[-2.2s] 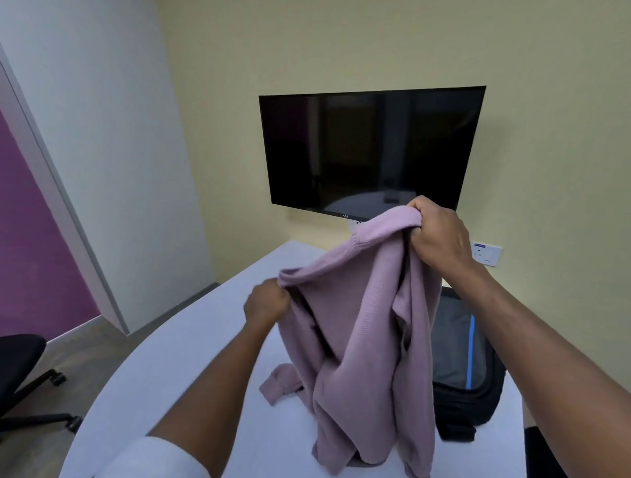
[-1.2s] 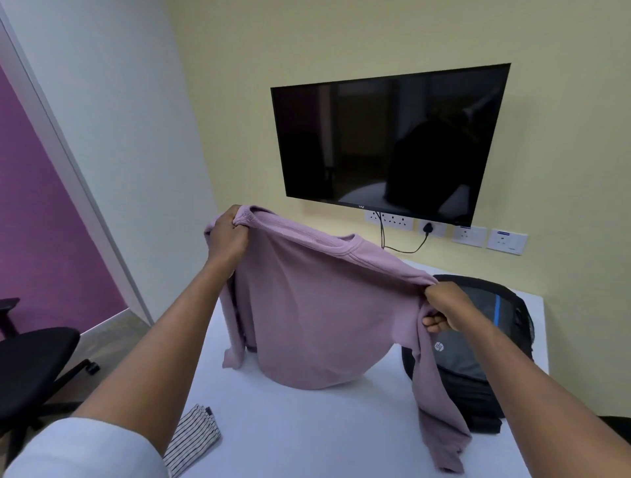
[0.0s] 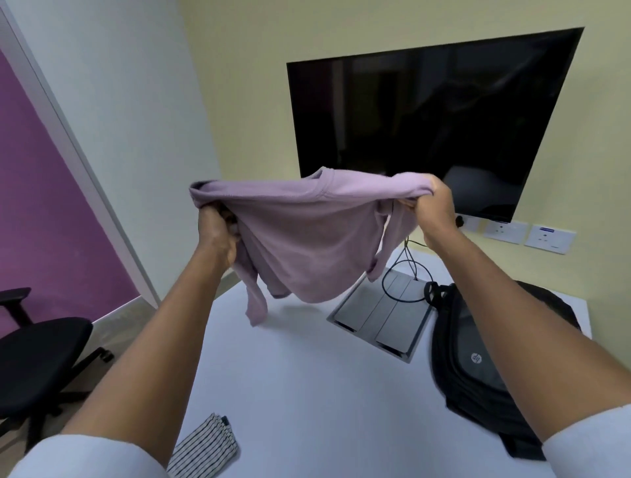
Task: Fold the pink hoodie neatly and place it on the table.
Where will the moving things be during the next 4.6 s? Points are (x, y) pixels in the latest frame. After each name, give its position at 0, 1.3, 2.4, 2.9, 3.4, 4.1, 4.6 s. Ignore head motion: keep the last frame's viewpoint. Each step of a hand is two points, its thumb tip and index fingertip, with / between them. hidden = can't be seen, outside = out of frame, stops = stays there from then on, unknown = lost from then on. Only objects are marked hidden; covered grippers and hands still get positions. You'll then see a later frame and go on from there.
pink sweatshirt: (311, 237) (373, 472) outside outside (345, 471) (333, 463) (332, 467)
left hand: (220, 202)/(238, 205) outside outside/(236, 472) (215, 397)/(237, 376) (236, 393)/(243, 390) (253, 360)/(248, 360) (246, 342)/(245, 342)
right hand: (416, 199)/(405, 194) outside outside outside outside outside outside

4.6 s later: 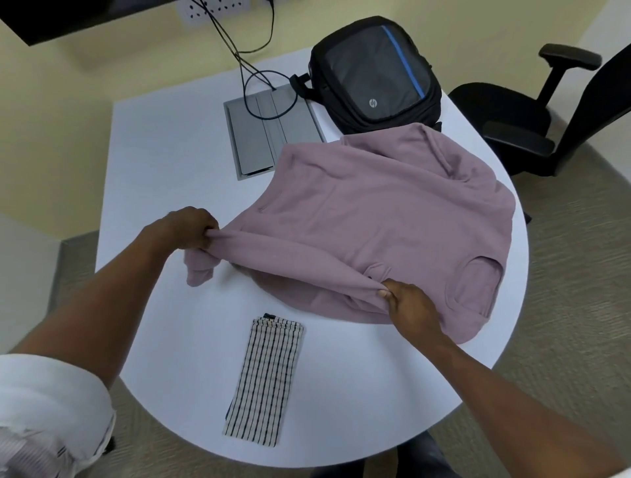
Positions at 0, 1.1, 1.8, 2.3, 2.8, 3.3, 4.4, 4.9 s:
pink sweatshirt: (373, 232) (380, 218) (377, 224) (374, 225) (384, 220) (388, 219) (370, 234) (369, 242)
left hand: (206, 241)/(205, 241) (248, 185)/(248, 188) (256, 214)/(258, 209) (286, 192)/(280, 195) (336, 141)/(331, 138) (353, 147)/(344, 141) (280, 199)/(284, 195) (304, 197)/(305, 198)
right hand: (387, 290)/(386, 297) (431, 242)/(435, 250) (411, 262)/(411, 258) (429, 221)/(432, 224) (440, 149)/(448, 135) (446, 162)/(454, 150) (422, 240)/(420, 224) (430, 222)/(433, 231)

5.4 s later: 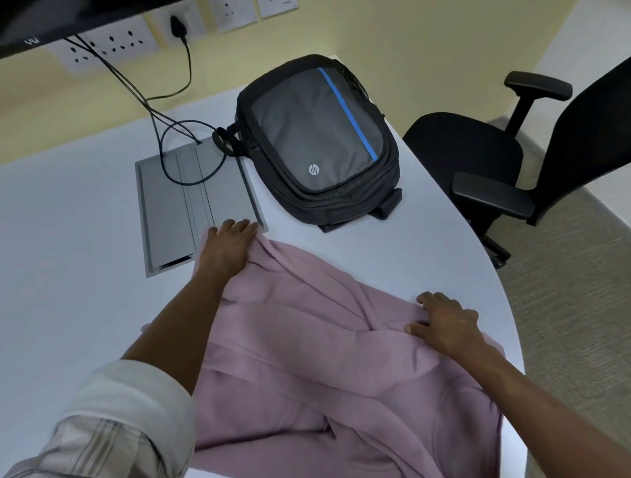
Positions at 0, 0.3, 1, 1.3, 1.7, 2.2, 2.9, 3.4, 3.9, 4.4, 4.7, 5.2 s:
pink sweatshirt: (330, 370) (324, 369) (321, 372) (311, 385) (290, 439) (284, 437) (296, 426) (289, 434) (282, 446) (284, 437) (290, 443) (280, 444)
left hand: (242, 249)/(254, 226) (253, 244)/(261, 235) (232, 261)/(231, 257) (203, 278)/(202, 270) (149, 348)/(150, 331) (141, 427)/(135, 418) (158, 362)/(130, 362) (125, 387)/(110, 393) (246, 416)/(240, 369) (241, 427)/(216, 382) (257, 432)/(230, 387) outside/(330, 454)
right hand: (407, 321)/(419, 297) (420, 325)/(427, 313) (435, 316)/(437, 314) (445, 330)/(447, 326) (446, 455)/(448, 451) outside (376, 468)/(398, 430) (380, 460)/(401, 421) (314, 455)/(346, 400) (328, 446)/(355, 397) (349, 468)/(379, 400) (404, 462)/(411, 400)

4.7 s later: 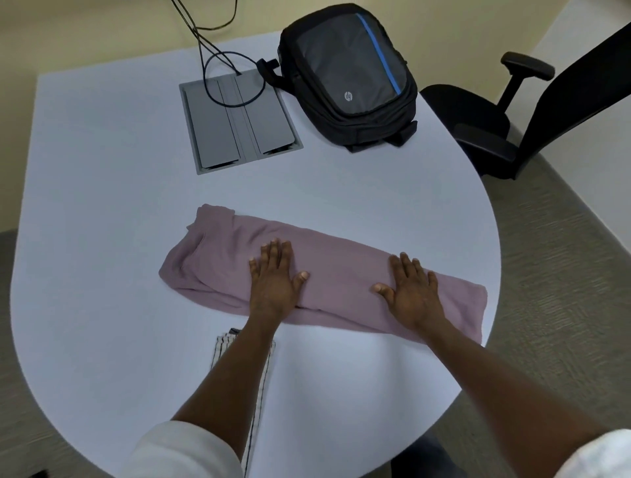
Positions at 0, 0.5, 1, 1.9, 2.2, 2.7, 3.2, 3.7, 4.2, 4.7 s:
pink sweatshirt: (330, 278) (328, 278) (346, 284) (358, 281) (358, 281) (294, 274) (267, 268) (263, 274) (286, 280) (326, 303)
left hand: (305, 270)/(283, 241) (390, 328)/(361, 282) (391, 326)/(364, 283) (376, 301)/(366, 281) (369, 298)/(359, 284) (299, 281)/(305, 285) (273, 291)/(283, 295) (262, 244)/(233, 238) (285, 257)/(264, 243) (324, 299)/(275, 309)
right hand: (378, 281)/(396, 257) (413, 293)/(418, 263) (420, 295)/(413, 268) (421, 272)/(398, 256) (394, 269)/(369, 246) (328, 235)/(347, 239) (273, 234)/(299, 236) (263, 248)/(250, 230) (289, 257)/(284, 234) (336, 293)/(345, 255)

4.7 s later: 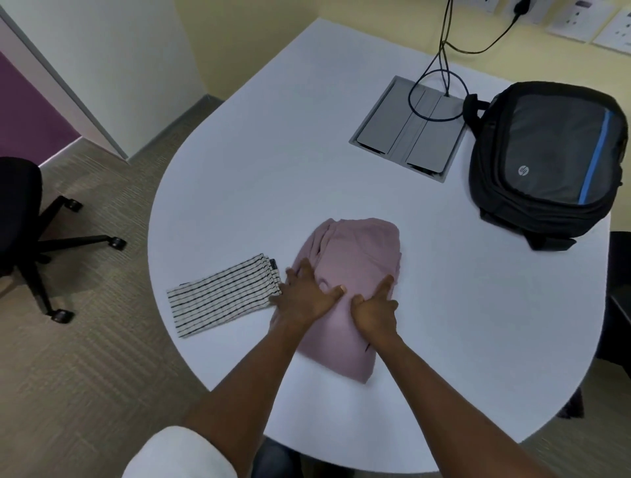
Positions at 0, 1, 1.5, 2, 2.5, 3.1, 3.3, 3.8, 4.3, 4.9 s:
pink sweatshirt: (343, 294) (322, 324) (299, 299) stops
black-and-white striped cloth: (225, 294) (225, 294) (206, 279) (208, 288) (209, 283) (213, 284) (212, 287) (206, 257) (274, 256) (295, 290)
left hand: (344, 290)/(309, 266) (300, 316)/(289, 292) (224, 273)/(203, 247) (214, 283)/(191, 270) (208, 269)/(191, 259) (178, 300)/(147, 309) (167, 308)/(163, 315) (148, 280)/(143, 280) (213, 275)/(209, 277) (293, 301)/(261, 281)
right hand: (357, 296)/(392, 280) (309, 338)/(349, 341) (296, 310)/(327, 317) (296, 310)/(324, 317) (305, 275)/(318, 256) (239, 259)/(257, 245) (239, 263)/(248, 265) (238, 234)/(245, 231) (319, 246)/(328, 238) (325, 286)/(326, 253)

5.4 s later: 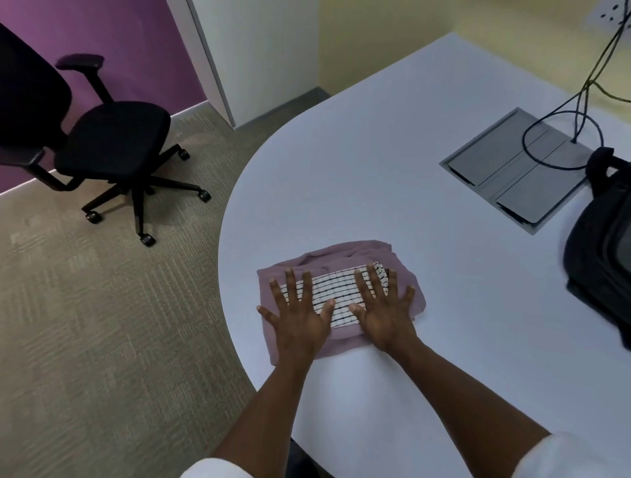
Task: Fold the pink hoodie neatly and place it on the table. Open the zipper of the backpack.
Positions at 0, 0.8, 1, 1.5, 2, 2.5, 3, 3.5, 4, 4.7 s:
black-and-white striped cloth: (335, 298) (331, 286) (318, 284) stops
black backpack with blue stripe: (608, 251) (608, 251) (608, 251) (608, 251) (608, 251) (604, 248) (583, 253) (570, 267) (542, 313) (506, 331)
left hand: (330, 300)/(303, 275) (345, 301)/(320, 274) (379, 310)/(352, 279) (471, 319)/(453, 278) (588, 318)/(576, 276) outside/(624, 237) (619, 270)/(578, 248) (584, 293)/(566, 279) (524, 348)/(513, 337) (465, 383)/(451, 372)
right hand: (352, 301)/(360, 273) (385, 317)/(390, 281) (417, 323)/(424, 287) (515, 336)/(532, 299) outside outside outside outside outside outside

